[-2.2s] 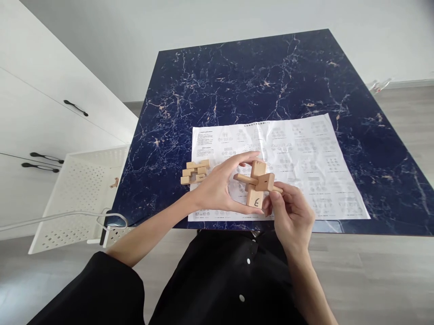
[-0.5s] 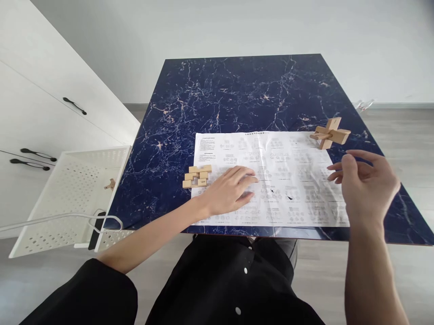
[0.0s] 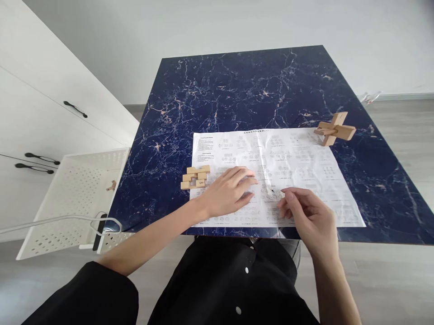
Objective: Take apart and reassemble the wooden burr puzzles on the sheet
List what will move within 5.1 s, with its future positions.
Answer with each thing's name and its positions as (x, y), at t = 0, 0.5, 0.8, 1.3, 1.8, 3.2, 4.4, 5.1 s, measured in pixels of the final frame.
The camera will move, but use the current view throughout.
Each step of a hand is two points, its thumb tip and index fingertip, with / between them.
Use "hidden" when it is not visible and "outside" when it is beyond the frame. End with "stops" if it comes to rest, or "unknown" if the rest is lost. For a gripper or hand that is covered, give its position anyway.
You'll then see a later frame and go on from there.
notched wooden bar marked 2: (198, 170) (198, 169) (198, 169) (206, 172) (244, 172) (231, 177) (221, 179) (222, 180)
notched wooden bar marked 1: (195, 177) (201, 177) (193, 177) (202, 180) (240, 183) (238, 185) (238, 186) (244, 185)
notched wooden bar marked 3: (193, 184) (199, 183) (191, 184) (202, 189) (241, 193) (241, 195) (245, 202) (273, 186)
left hand: (253, 193)/(258, 187) (214, 188)/(215, 169) (200, 189)/(191, 163) (210, 191)/(203, 169) (249, 195)/(247, 174) (224, 188)/(229, 177) (236, 194)/(236, 183) (245, 194)/(250, 180)
right hand: (287, 193)/(282, 194) (285, 195)/(280, 195) (285, 195)/(279, 196) (285, 195)/(279, 197) (286, 195)/(279, 197) (259, 204)/(248, 185) (257, 206)/(252, 198) (283, 196)/(280, 189)

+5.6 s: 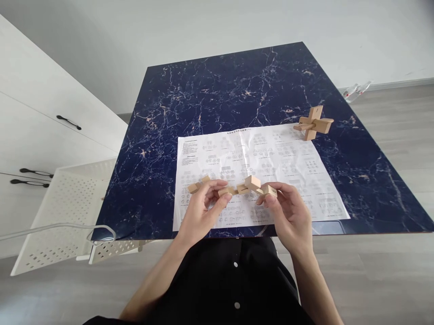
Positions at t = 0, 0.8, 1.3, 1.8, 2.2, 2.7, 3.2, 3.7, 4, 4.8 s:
notched wooden bar marked 1: (234, 190) (219, 192) (236, 192) (241, 199) (242, 200) (241, 208) (238, 209) stops
notched wooden bar marked 3: (260, 188) (249, 194) (244, 200) (243, 201) (244, 199) (243, 201) (242, 202) (241, 203) (241, 204) (240, 207)
left hand: (231, 195)/(229, 186) (221, 186)/(232, 182) (242, 204)/(249, 198) (250, 212)/(250, 196) (249, 212)/(247, 189) (240, 202)/(245, 193) (238, 201)/(243, 193) (238, 202)/(243, 194) (238, 203)/(245, 195) (239, 206)/(245, 199)
right hand: (267, 195)/(265, 189) (256, 202)/(255, 196) (253, 204)/(251, 199) (251, 205)/(249, 199) (252, 205)/(251, 198) (251, 205)/(250, 200) (249, 206)/(248, 202) (248, 208)/(248, 204) (247, 209)/(248, 206) (247, 210)/(248, 212)

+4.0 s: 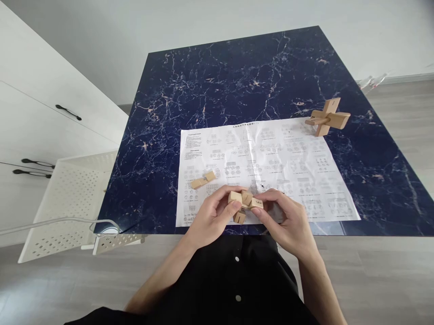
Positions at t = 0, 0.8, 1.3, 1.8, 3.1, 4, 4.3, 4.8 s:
notched wooden bar marked 2: (203, 180) (203, 180) (203, 180) (203, 180) hidden (233, 203) (244, 200) (252, 216)
notched wooden bar marked 1: (242, 208) (243, 209) (251, 208) (250, 209) (211, 191) (221, 193) (224, 197) (237, 209)
notched wooden bar marked 3: (246, 201) (246, 205) (248, 199) (249, 200) (208, 182) (219, 186) (222, 187) (237, 199)
left hand: (245, 201)/(251, 193) (245, 204)/(251, 197) (261, 234)/(252, 189) (260, 230)/(253, 198) (223, 203)/(208, 176) (233, 206)/(220, 181) (235, 213)/(221, 180) (249, 232)/(240, 187)
right hand: (253, 207)/(254, 204) (254, 208)/(254, 210) (259, 200)/(258, 201) (256, 202)/(256, 204) (259, 199)/(253, 201) (235, 213)/(230, 199) (243, 212)/(241, 204) (250, 222)/(252, 202)

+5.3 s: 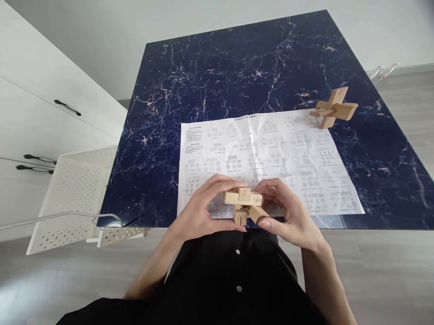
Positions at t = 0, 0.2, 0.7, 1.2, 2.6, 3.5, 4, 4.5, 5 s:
notched wooden bar marked 2: (256, 213) (254, 213) (256, 213) (249, 208) (315, 152) (323, 138) stops
notched wooden bar marked 1: (242, 208) (242, 210) (250, 211) (244, 210) (316, 160) (324, 143) stops
notched wooden bar marked 3: (243, 198) (243, 200) (253, 202) (245, 198) (321, 154) (328, 140) stops
left hand: (248, 233)/(249, 187) (247, 234)/(251, 190) (256, 233)/(258, 192) (253, 235)/(249, 186) (212, 194)/(214, 182) (208, 189)/(211, 184) (195, 195)/(199, 188) (182, 198)/(185, 188) (181, 199)/(185, 190)
right hand: (255, 220)/(256, 195) (253, 221)/(254, 196) (254, 216)/(255, 199) (253, 204)/(249, 197) (328, 159)/(311, 177) (315, 167)/(311, 188) (283, 184)/(281, 200) (282, 186)/(279, 199) (311, 186)/(293, 194)

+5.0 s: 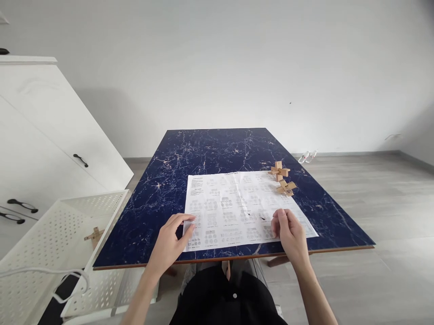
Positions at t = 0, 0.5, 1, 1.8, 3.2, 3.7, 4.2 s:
left hand: (195, 224)/(196, 220) (195, 223)/(195, 220) (195, 223)/(194, 219) (193, 226)/(194, 222) (196, 203)/(190, 185) (199, 176)/(193, 166) (200, 177)/(195, 168)
right hand: (279, 209)/(274, 221) (278, 210)/(273, 222) (277, 209)/(273, 223) (274, 210)/(272, 224) (265, 211)/(264, 225) unknown

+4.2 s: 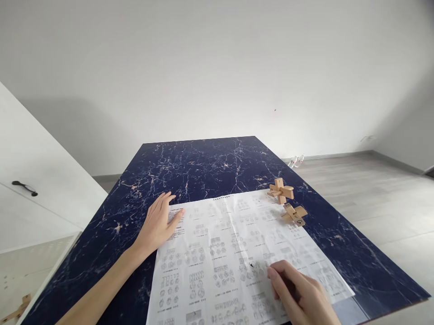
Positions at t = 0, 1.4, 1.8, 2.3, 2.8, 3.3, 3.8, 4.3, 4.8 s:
flat wooden puzzle piece marked 3: (280, 190) (220, 205) (212, 234) (206, 244) (208, 246) (206, 243) (205, 242) (208, 236) (215, 222)
flat wooden puzzle piece marked 1: (274, 192) (224, 202) (217, 226) (212, 235) (211, 231) (210, 232) (208, 235) (211, 230) (215, 216)
flat slotted wooden puzzle piece: (287, 191) (223, 209) (213, 221) (210, 231) (210, 229) (209, 237) (204, 241) (199, 237) (185, 213)
left hand: (182, 211)/(176, 197) (186, 217)/(189, 205) (213, 263)/(202, 209) (212, 262)/(202, 212) (213, 265)/(202, 214) (209, 264)/(202, 210) (206, 253)/(200, 209) (201, 242)/(194, 208) (187, 221)/(176, 197)

